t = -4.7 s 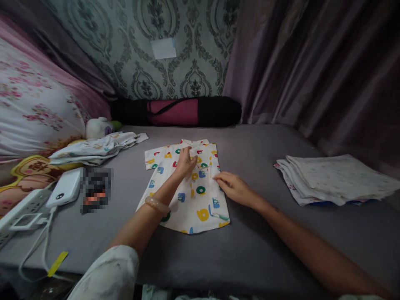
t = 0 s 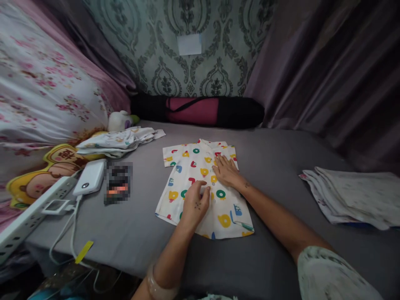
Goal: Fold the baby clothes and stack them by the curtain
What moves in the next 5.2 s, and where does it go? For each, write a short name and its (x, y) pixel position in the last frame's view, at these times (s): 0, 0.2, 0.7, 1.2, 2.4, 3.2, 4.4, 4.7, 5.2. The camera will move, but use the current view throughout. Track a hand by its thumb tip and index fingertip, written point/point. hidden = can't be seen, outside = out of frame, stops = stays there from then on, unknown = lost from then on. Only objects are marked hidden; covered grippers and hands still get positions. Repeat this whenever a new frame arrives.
white baby shirt with colorful letters: (204, 187) (204, 187) (204, 187) (201, 184) (213, 189) stops
left hand: (207, 187)/(207, 184) (190, 182)/(189, 179) (170, 184)/(167, 182) (170, 184)/(168, 187) (196, 190)/(194, 191) (197, 202)/(200, 187) (186, 183)/(189, 182) (177, 178)/(178, 177) (174, 177)/(174, 175)
right hand: (213, 167)/(215, 158) (214, 158)/(215, 155) (214, 154)/(218, 148) (164, 158)/(167, 157) (212, 157)/(215, 146) (189, 152)/(192, 145) (191, 160)/(195, 151) (190, 163)/(194, 153) (183, 181)/(188, 168)

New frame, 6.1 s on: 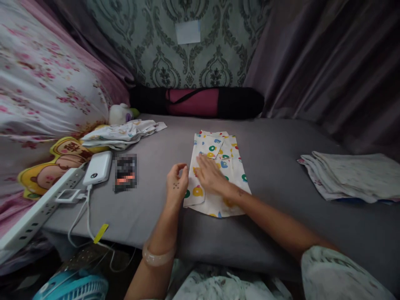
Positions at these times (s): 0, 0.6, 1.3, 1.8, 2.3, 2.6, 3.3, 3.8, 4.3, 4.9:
white baby shirt with colorful letters: (216, 172) (216, 172) (216, 172) (216, 172) (216, 172) (216, 172) (219, 173) (218, 162) stops
left hand: (187, 167)/(188, 166) (198, 172)/(199, 173) (199, 173)/(200, 174) (199, 174)/(201, 175) (204, 181)/(205, 182) (199, 214)/(201, 192) (188, 197)/(199, 193) (192, 177)/(191, 182) (190, 175)/(189, 171) (214, 181)/(210, 169)
right hand: (196, 170)/(197, 158) (210, 144)/(212, 138) (208, 141)/(209, 135) (207, 146)/(207, 141) (217, 156)/(213, 150) (243, 199)/(237, 192) (253, 201)/(239, 194) (245, 180)/(248, 187) (248, 179)/(243, 172) (227, 189)/(216, 177)

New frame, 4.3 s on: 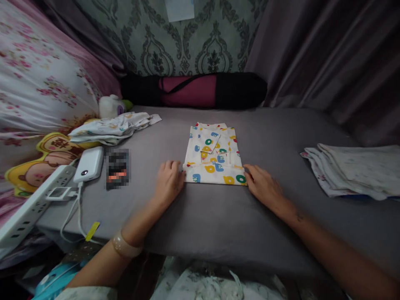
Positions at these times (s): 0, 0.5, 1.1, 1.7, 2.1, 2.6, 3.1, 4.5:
left hand: (184, 171)/(184, 166) (210, 176)/(207, 164) (185, 161)/(187, 154) (170, 153)/(178, 153) (166, 152)/(176, 153) (184, 158)/(191, 159) (195, 169)/(197, 165) (177, 188)/(193, 181)
right hand: (246, 174)/(241, 167) (223, 186)/(212, 172) (206, 187)/(201, 169) (186, 187)/(188, 168) (171, 187)/(176, 169) (195, 188)/(195, 171) (215, 183)/(217, 166) (256, 189)/(236, 180)

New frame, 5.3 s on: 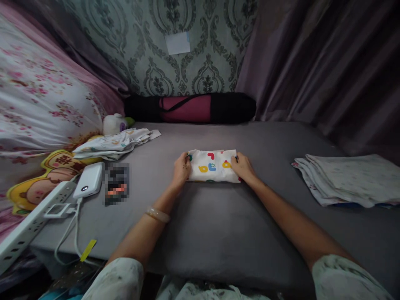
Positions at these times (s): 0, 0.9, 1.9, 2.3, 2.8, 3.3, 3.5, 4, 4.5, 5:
left hand: (188, 158)/(191, 157) (190, 155)/(187, 157) (208, 159)/(207, 152) (208, 158)/(205, 152) (204, 157)/(198, 151) (196, 154)/(195, 152) unknown
right hand: (233, 157)/(233, 159) (232, 155)/(234, 156) (210, 162)/(209, 152) (212, 159)/(212, 152) (217, 157)/(221, 150) (219, 156)/(224, 150) (207, 159)/(209, 151) (200, 158)/(204, 151) (189, 160)/(193, 151) (183, 160)/(186, 151)

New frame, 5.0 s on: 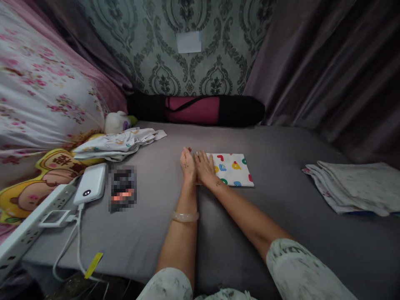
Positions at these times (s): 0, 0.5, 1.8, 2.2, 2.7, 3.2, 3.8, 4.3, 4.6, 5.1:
white baby shirt with colorful letters: (223, 169) (223, 169) (223, 169) (223, 169) (222, 170) (226, 170) (239, 161) (227, 159) (224, 164) (223, 165)
left hand: (183, 149)/(191, 148) (201, 151)/(204, 150) (211, 161)/(201, 155) (211, 161)/(202, 158) (211, 160)/(208, 154) (215, 158)/(213, 154) (233, 145)/(226, 143) (203, 168)/(217, 163) (205, 179)/(219, 174) (219, 158)/(215, 150)
right hand: (194, 164)/(195, 154) (210, 161)/(211, 152) (233, 164)/(237, 156) (235, 164)/(239, 156) (242, 160)/(241, 155) (243, 158)/(242, 146) (259, 149)/(252, 147) (250, 165)/(238, 166) (250, 173)/(237, 174) (226, 160)/(224, 150)

